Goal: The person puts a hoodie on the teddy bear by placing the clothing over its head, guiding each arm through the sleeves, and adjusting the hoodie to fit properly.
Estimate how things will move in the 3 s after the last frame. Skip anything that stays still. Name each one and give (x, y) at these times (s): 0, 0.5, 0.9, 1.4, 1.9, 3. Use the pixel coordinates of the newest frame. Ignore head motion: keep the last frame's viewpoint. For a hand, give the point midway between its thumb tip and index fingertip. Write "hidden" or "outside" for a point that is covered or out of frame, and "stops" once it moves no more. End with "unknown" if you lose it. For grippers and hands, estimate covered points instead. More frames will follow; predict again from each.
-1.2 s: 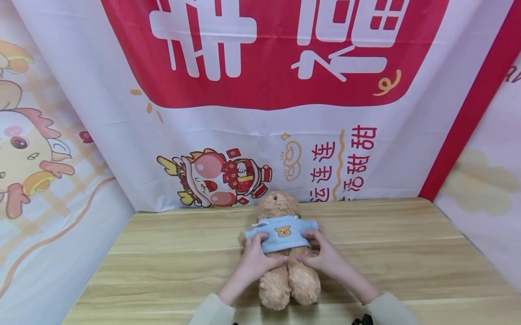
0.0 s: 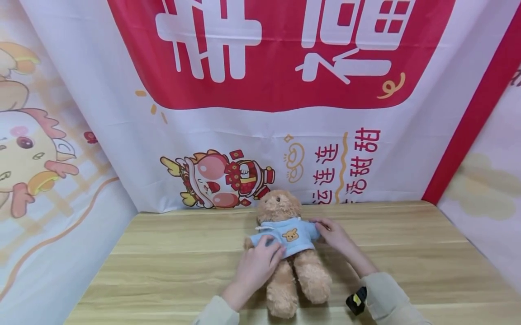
right hand: (309, 221) (310, 231) (315, 228) (319, 231) (309, 232) (321, 232)

